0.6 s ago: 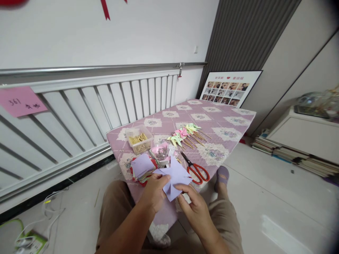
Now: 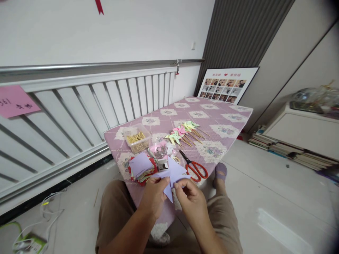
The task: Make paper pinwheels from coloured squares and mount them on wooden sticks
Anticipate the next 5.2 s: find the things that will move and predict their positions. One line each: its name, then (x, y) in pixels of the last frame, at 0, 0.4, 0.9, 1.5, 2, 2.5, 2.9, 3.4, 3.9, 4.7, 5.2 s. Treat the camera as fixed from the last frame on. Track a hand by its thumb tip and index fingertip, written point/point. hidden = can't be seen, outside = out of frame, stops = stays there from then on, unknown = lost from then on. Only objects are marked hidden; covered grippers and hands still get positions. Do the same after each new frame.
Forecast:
lilac paper pinwheel: (173, 176) (173, 175) (172, 175) (174, 181) (180, 188) (181, 186) (181, 185) (181, 186) (179, 182) (177, 178) (174, 180)
left hand: (171, 178)/(173, 177) (172, 178)/(174, 176) (168, 176)/(168, 181) (168, 178)/(170, 182) (173, 186)/(172, 187) (176, 184)/(176, 187) (175, 183)/(174, 186) (176, 184)/(174, 186) (175, 182)/(171, 185) (175, 178)/(176, 182) (173, 183)/(173, 186)
right hand: (175, 184)/(177, 192) (176, 182)/(177, 190) (179, 183)/(180, 186) (195, 193)/(184, 186) (191, 192)/(188, 194) (185, 184)/(190, 190) (183, 184)/(189, 190) (184, 184)/(189, 188) (183, 182)/(187, 184) (181, 180)/(185, 157) (178, 181)/(179, 159)

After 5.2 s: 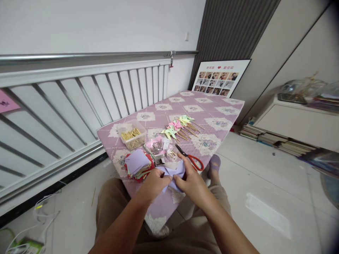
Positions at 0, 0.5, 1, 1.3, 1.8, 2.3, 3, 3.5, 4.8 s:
lilac paper pinwheel: (172, 175) (161, 175) (160, 176) (161, 178) (163, 178) (162, 181) (151, 180) stops
right hand: (176, 176)/(177, 153) (174, 176)/(175, 167) (164, 178)/(164, 180) (165, 177)/(165, 177) (165, 176)/(169, 182) (167, 178)/(168, 184) (166, 174)/(165, 175) (158, 161)/(157, 164) (171, 170)/(169, 173)

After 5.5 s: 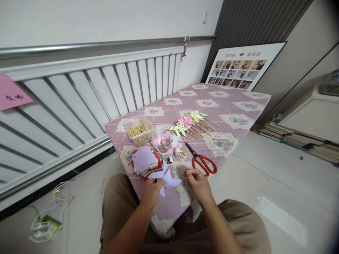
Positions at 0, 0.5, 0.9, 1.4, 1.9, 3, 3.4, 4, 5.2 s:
lilac paper pinwheel: (165, 178) (175, 175) (177, 178) (178, 178) (178, 180) (179, 181) (179, 181) (179, 182) (183, 191)
small metal pin: (186, 174) (192, 186) (182, 184) (181, 186) hidden hidden hidden hidden hidden
left hand: (166, 178)/(165, 178) (172, 179)/(172, 186) (174, 183)/(176, 183) (175, 185)/(178, 185) (176, 186)/(178, 187) (176, 186)/(178, 188) (176, 187)/(177, 189) (173, 186)/(176, 186) (170, 193)/(174, 193)
right hand: (186, 171)/(185, 175) (192, 184)/(194, 189) (186, 186)/(182, 187) (185, 187)/(182, 191) (186, 187)/(182, 190) (185, 188)/(185, 196) (185, 188)/(186, 196) (183, 186)/(187, 187) (180, 192)/(177, 190)

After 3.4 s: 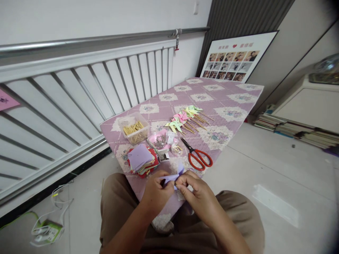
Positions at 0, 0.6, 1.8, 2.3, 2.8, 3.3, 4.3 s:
lilac paper pinwheel: (174, 176) (173, 177) (178, 186) (177, 187) (177, 185) (171, 185) (162, 181)
left hand: (170, 183)/(172, 184) (168, 181)/(171, 181) (166, 188)/(169, 188) (165, 190)/(168, 189) (167, 188)/(170, 186) (166, 187)/(167, 185) (158, 183)/(160, 180)
right hand: (179, 182)/(180, 191) (177, 180)/(181, 181) (174, 187)/(172, 185) (174, 189)/(169, 186) (174, 185)/(168, 183) (167, 184)/(164, 183) (160, 178)/(161, 184)

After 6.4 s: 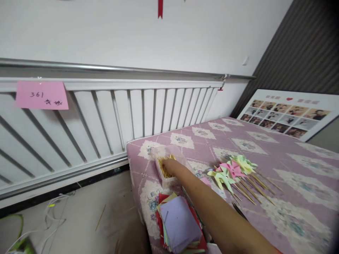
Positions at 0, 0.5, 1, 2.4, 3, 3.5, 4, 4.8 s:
wooden stick: hidden (167, 167) outside outside outside outside outside outside
right hand: (162, 168)/(162, 165) (171, 160)/(167, 159) (287, 252)/(259, 238) outside outside outside outside unknown

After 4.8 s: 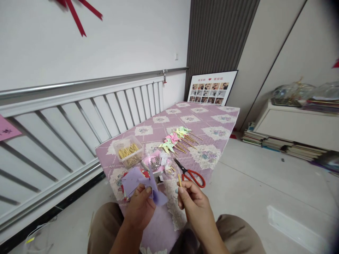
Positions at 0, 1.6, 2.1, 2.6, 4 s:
lilac paper pinwheel: (151, 186) (147, 200) stops
wooden stick: (180, 181) (154, 199) stops
left hand: (152, 187)/(150, 186) (150, 200)/(148, 202) unknown
right hand: (178, 186)/(176, 187) (159, 206)/(157, 212) stops

